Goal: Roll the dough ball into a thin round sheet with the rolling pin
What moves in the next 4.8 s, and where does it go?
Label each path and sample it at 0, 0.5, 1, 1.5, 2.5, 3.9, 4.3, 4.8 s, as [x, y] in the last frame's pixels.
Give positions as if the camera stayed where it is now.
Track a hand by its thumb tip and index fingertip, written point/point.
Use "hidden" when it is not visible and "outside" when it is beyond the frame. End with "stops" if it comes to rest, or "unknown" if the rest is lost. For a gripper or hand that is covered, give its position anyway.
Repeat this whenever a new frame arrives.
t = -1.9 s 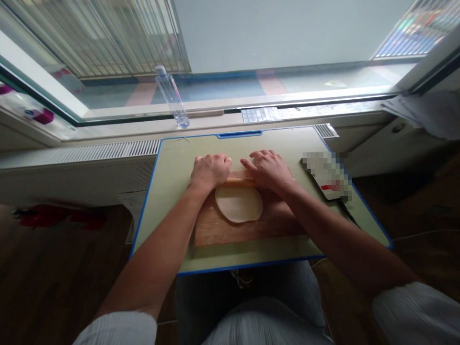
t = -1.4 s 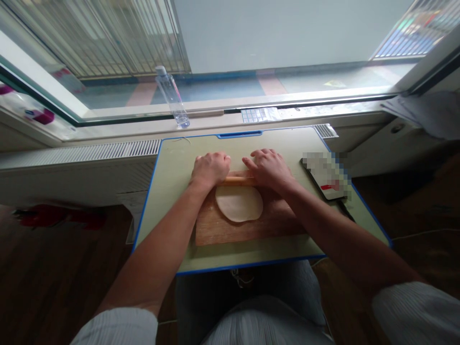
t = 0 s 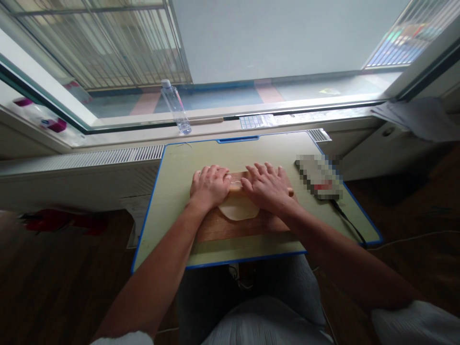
wooden rolling pin: [242, 192] [242, 195] [241, 199] [242, 207] [241, 202] [241, 186] stops
left hand: [228, 176]/[229, 172] [229, 183]/[227, 175] [229, 191]/[228, 179] [228, 204]/[227, 186] [229, 195]/[226, 180] [231, 168]/[229, 162] [229, 161]/[228, 160] [229, 163]/[228, 160]
right hand: [244, 179]/[248, 166] [243, 185]/[250, 172] [243, 195]/[252, 177] [243, 210]/[252, 186] [245, 199]/[250, 181] [241, 170]/[245, 162] [243, 160]/[247, 158] [248, 156]/[249, 157]

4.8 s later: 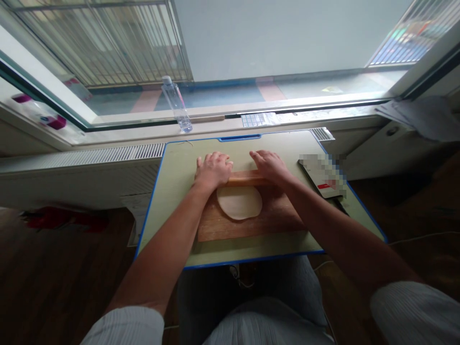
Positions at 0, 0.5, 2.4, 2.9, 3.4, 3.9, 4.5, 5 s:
wooden rolling pin: [243, 182] [243, 184] [243, 187] [243, 189] [243, 190] [243, 191] [243, 194] [244, 195]
left hand: [231, 162]/[230, 159] [225, 166]/[222, 161] [224, 169]/[222, 164] [224, 172]/[222, 165] [224, 173]/[223, 167] [223, 176]/[222, 168] [222, 179]/[222, 171] [223, 180]/[221, 171]
right hand: [250, 155]/[251, 156] [250, 163]/[258, 157] [253, 176]/[253, 165] [254, 172]/[259, 162] [255, 174]/[259, 163] [256, 176]/[260, 165] [257, 179]/[260, 168] [258, 180]/[260, 168]

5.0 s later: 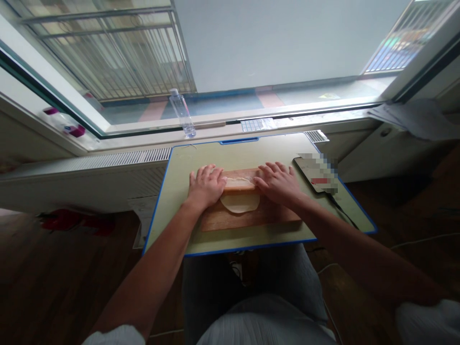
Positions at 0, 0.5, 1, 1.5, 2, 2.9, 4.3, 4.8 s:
wooden rolling pin: [243, 192] [242, 189] [242, 191] [242, 193] [242, 194] [242, 196] [243, 200] [243, 202]
left hand: [223, 178]/[222, 170] [223, 166]/[221, 163] [224, 169]/[221, 165] [224, 170]/[222, 166] [224, 172]/[223, 168] [224, 176]/[224, 172] [224, 182]/[224, 174] [224, 186]/[223, 176]
right hand: [255, 177]/[258, 167] [251, 169]/[253, 163] [252, 171]/[258, 163] [252, 173]/[259, 164] [252, 175]/[258, 165] [252, 178]/[260, 164] [255, 184]/[260, 170] [256, 188]/[261, 173]

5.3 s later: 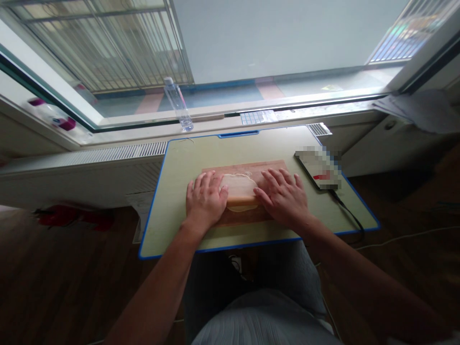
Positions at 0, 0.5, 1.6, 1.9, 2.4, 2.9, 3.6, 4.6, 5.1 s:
wooden rolling pin: [243, 201] [243, 206] [243, 202] [243, 197] [242, 190] [241, 185] [240, 181] stops
left hand: [223, 185]/[222, 175] [224, 194]/[222, 182] [225, 188]/[225, 175] [226, 180]/[224, 169] [226, 171]/[224, 164] [222, 160]/[221, 158] [217, 150]/[217, 151] [215, 143]/[216, 143] [216, 146]/[217, 147]
right hand: [257, 188]/[262, 172] [259, 195]/[263, 180] [257, 188]/[261, 171] [254, 180]/[260, 165] [252, 171]/[259, 158] [252, 162]/[260, 153] [253, 155]/[260, 147] [253, 148]/[259, 145] [252, 153]/[259, 147]

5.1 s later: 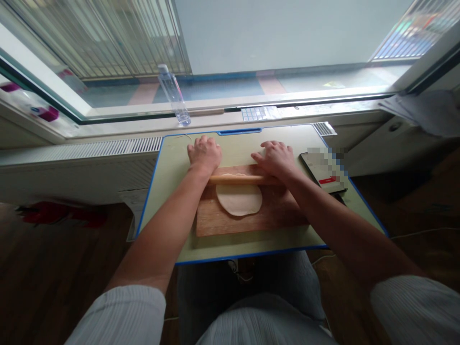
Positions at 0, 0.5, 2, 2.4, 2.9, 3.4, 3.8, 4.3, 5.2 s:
wooden rolling pin: [241, 180] [241, 183] [241, 190] [242, 192] [243, 196] [243, 199] [243, 204] [243, 210] [244, 214]
left hand: [215, 145]/[217, 145] [218, 147]/[218, 148] [222, 164]/[219, 159] [222, 166]/[220, 161] [226, 171]/[222, 163] [226, 176]/[222, 165] [225, 182]/[222, 170] [223, 191]/[221, 177] [222, 202]/[220, 186]
right hand: [254, 153]/[261, 146] [254, 157]/[261, 149] [254, 168]/[262, 157] [254, 172]/[261, 160] [256, 179]/[262, 163] [257, 185]/[263, 168] [257, 192]/[263, 175] [257, 203]/[262, 183] [257, 215]/[261, 194]

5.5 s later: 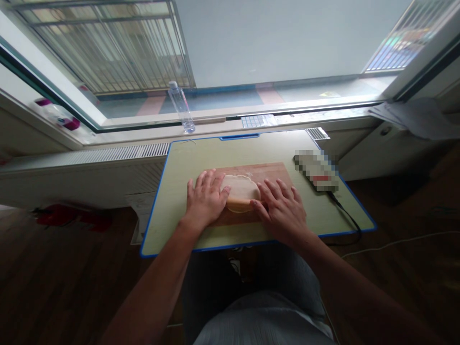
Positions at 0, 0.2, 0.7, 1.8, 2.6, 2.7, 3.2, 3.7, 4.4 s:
wooden rolling pin: [244, 204] [243, 200] [243, 193] [244, 184] [245, 180] [245, 181] [246, 181] [246, 179] [249, 175]
left hand: [226, 187]/[224, 174] [227, 180]/[225, 170] [233, 166]/[231, 160] [236, 147]/[234, 149] [239, 138]/[240, 140] [243, 145]/[243, 144] [237, 164]/[237, 158] [240, 160]/[239, 155] [241, 154]/[238, 151]
right hand: [254, 200]/[257, 184] [254, 194]/[257, 180] [250, 191]/[256, 176] [249, 185]/[257, 168] [252, 177]/[259, 167] [251, 178]/[259, 167] [253, 175]/[265, 162] [256, 170]/[265, 160] [260, 161]/[266, 156]

